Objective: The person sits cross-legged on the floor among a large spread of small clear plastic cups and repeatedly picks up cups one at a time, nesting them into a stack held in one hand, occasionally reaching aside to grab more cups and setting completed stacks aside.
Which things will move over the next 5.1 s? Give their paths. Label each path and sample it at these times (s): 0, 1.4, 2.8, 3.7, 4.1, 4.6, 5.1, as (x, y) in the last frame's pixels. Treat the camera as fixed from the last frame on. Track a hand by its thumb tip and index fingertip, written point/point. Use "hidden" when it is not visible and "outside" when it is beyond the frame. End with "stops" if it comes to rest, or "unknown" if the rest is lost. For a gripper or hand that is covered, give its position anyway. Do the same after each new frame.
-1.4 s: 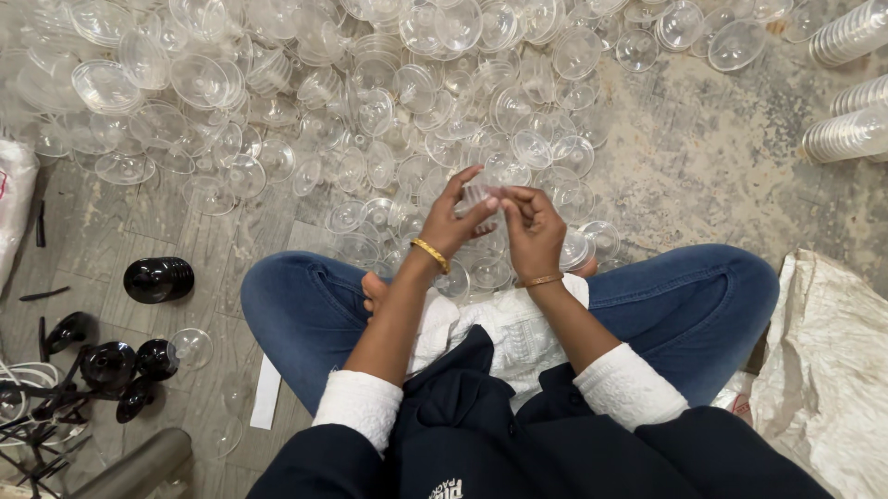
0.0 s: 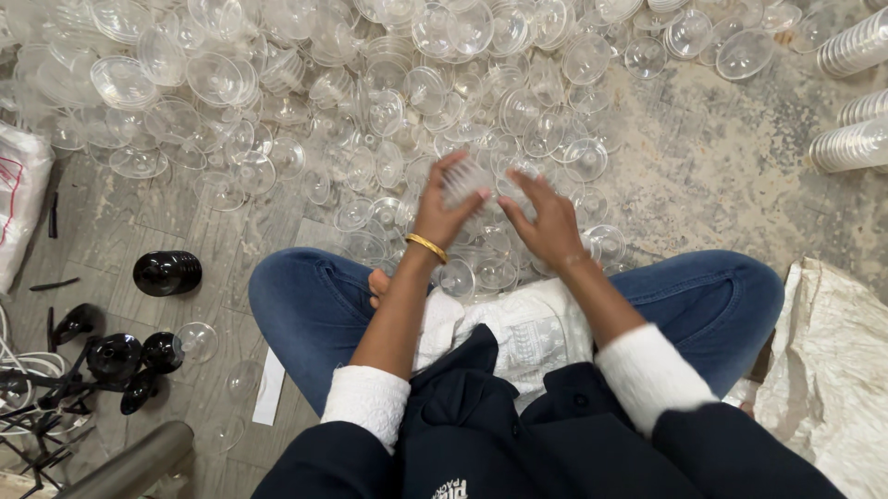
stack of clear plastic cups: (465, 180) (458, 182) (470, 209) (456, 186) (484, 197) (679, 162) (656, 170)
left hand: (482, 194)/(464, 156) (480, 189)/(460, 151) (469, 191)/(461, 161) (433, 181)/(433, 150) (454, 183)/(455, 161) (468, 198)/(466, 154) (450, 191)/(453, 163)
right hand: (502, 203)/(513, 175) (519, 221)/(529, 202) (499, 200)/(492, 173) (489, 181)/(475, 155) (468, 251)/(467, 180) (663, 162)/(686, 134) (653, 189)/(647, 164)

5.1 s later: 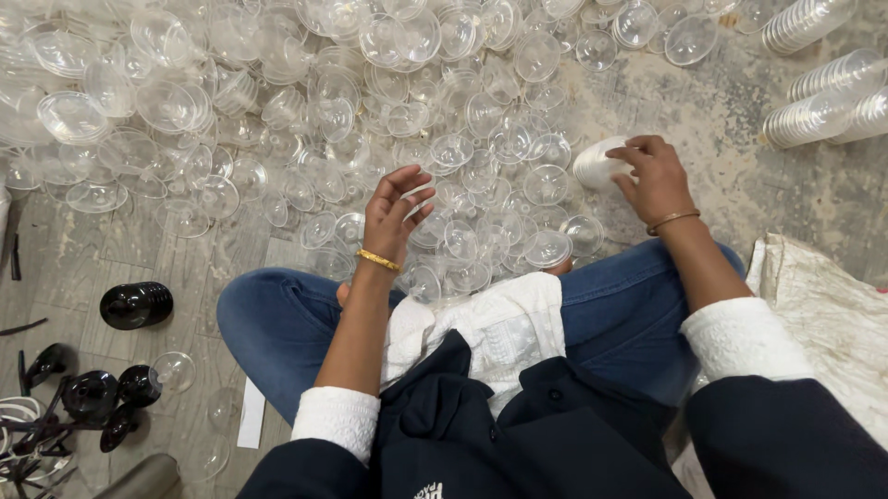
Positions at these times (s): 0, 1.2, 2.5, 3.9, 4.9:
stack of clear plastic cups: (605, 162) (617, 169) (646, 140) (788, 53) (788, 53)
stack of clear plastic cups: hidden hidden hidden (406, 197) (426, 183)
left hand: (414, 197)/(416, 169) (519, 203)/(526, 190) (404, 192)/(407, 183) (417, 194)/(413, 181) (424, 190)/(417, 154)
right hand: (617, 178)/(608, 154) (627, 189)/(630, 130) (610, 171)/(622, 143) (529, 209)/(521, 192) (454, 187)/(443, 178)

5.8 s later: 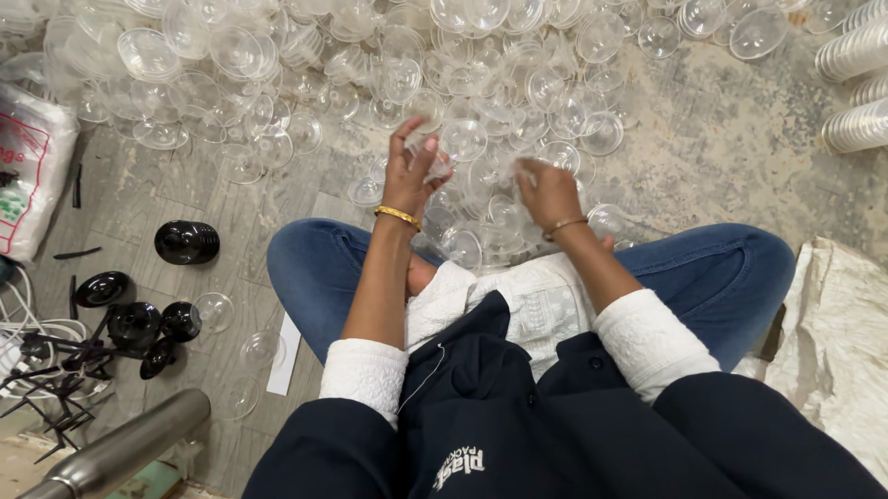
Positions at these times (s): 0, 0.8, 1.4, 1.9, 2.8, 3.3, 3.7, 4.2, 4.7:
stack of clear plastic cups: (431, 157) (373, 162) (350, 165) (439, 158) (397, 149) (311, 149) (376, 150) (428, 166) (427, 166)
small clear plastic cup: hidden (536, 194) (553, 162) (544, 161) (542, 163) (545, 161) (552, 154) (557, 153) (503, 111)
left hand: (435, 141)/(420, 118) (368, 149)/(351, 135) (338, 145)/(323, 133) (444, 142)/(428, 132) (399, 133)/(385, 122) (296, 127)/(292, 123) (368, 126)/(360, 120) (432, 150)/(418, 138) (439, 153)/(418, 138)
right hand: (518, 176)/(520, 162) (532, 211)/(527, 184) (556, 175)/(570, 149) (552, 170)/(553, 145) (549, 175)/(547, 151) (548, 173)/(547, 151) (554, 167)/(555, 144) (560, 161)/(561, 142) (507, 121)/(503, 102)

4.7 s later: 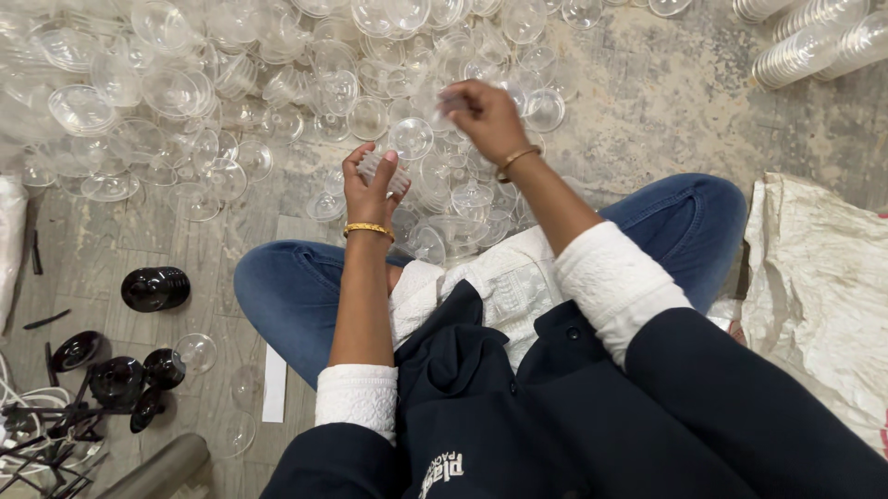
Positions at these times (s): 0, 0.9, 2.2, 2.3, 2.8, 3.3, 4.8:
stack of clear plastic cups: (383, 172) (425, 179) (361, 160) (359, 160) (368, 154) (435, 174) (458, 172)
small clear plastic cup: (447, 105) (452, 162) hidden hidden hidden hidden hidden
small clear plastic cup: hidden hidden hidden hidden (426, 182) (462, 149) hidden
left hand: (392, 156)/(370, 146) (449, 190)/(427, 151) (377, 146)/(350, 137) (373, 146)/(347, 139) (390, 145)/(358, 132) (450, 173)/(432, 154) (417, 155)/(439, 140)
right hand: (453, 114)/(445, 96) (461, 178)/(461, 154) (448, 113)/(441, 91) (455, 128)/(459, 121) (422, 208)/(433, 186) (479, 148)/(479, 130) (443, 215)/(453, 153)

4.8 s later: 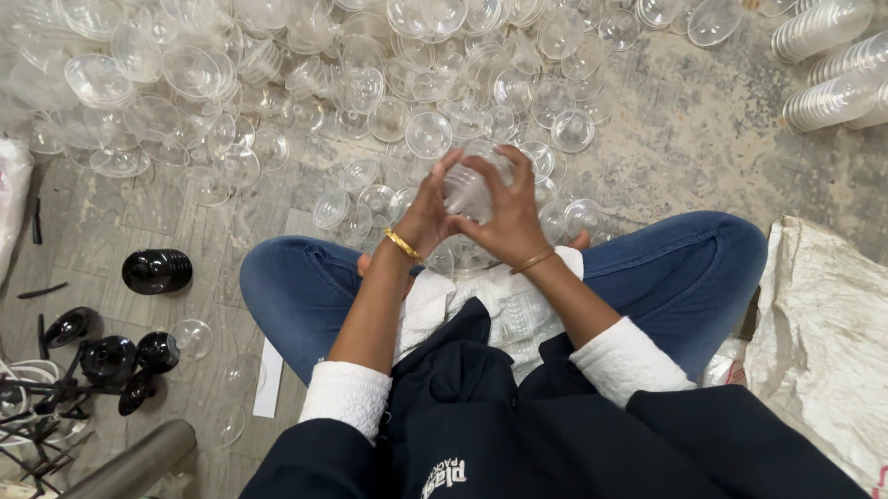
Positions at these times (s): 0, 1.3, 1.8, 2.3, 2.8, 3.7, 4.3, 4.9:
stack of clear plastic cups: (475, 183) (774, 27) stops
stack of clear plastic cups: hidden hidden hidden (449, 185) (450, 182) (417, 151) (437, 160) (429, 152)
left hand: (436, 163)/(458, 148) (334, 244)/(304, 223) (431, 186)/(428, 170) (444, 176)/(448, 145) (440, 164)/(439, 152) (419, 134)/(407, 126) (428, 142)/(421, 129) (423, 144)/(415, 125)
right hand: (455, 225)/(472, 164) (675, 121)/(701, 84) (511, 213)/(520, 170) (519, 191)/(534, 177) (473, 204)/(454, 173) (457, 94)/(437, 62) (457, 158)/(452, 140) outside

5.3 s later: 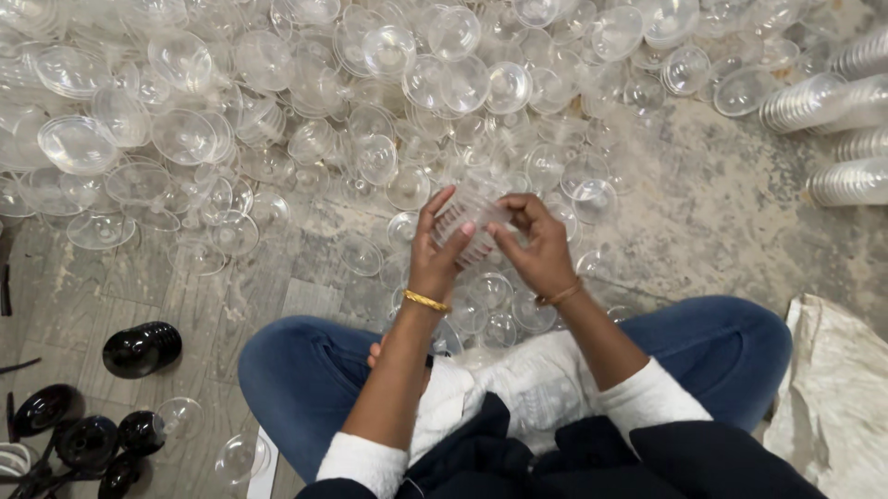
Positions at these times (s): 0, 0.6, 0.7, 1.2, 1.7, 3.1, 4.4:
stack of clear plastic cups: (469, 226) (486, 264) (491, 264) (499, 280) (654, 267) (854, 152) outside
small clear plastic cup: hidden (561, 167) (536, 194) hidden hidden hidden hidden
left hand: (474, 232)/(458, 193) (454, 226)/(467, 200) (461, 227)/(474, 203) (462, 227)/(472, 206) (635, 252)/(631, 215) (564, 320)/(573, 310) (408, 230)/(386, 203)
right hand: (492, 230)/(499, 207) (569, 177)/(570, 161) (545, 189)/(542, 176) (515, 288)/(519, 219) (659, 251)/(638, 224) (817, 151)/(877, 189) (533, 187)/(544, 144)

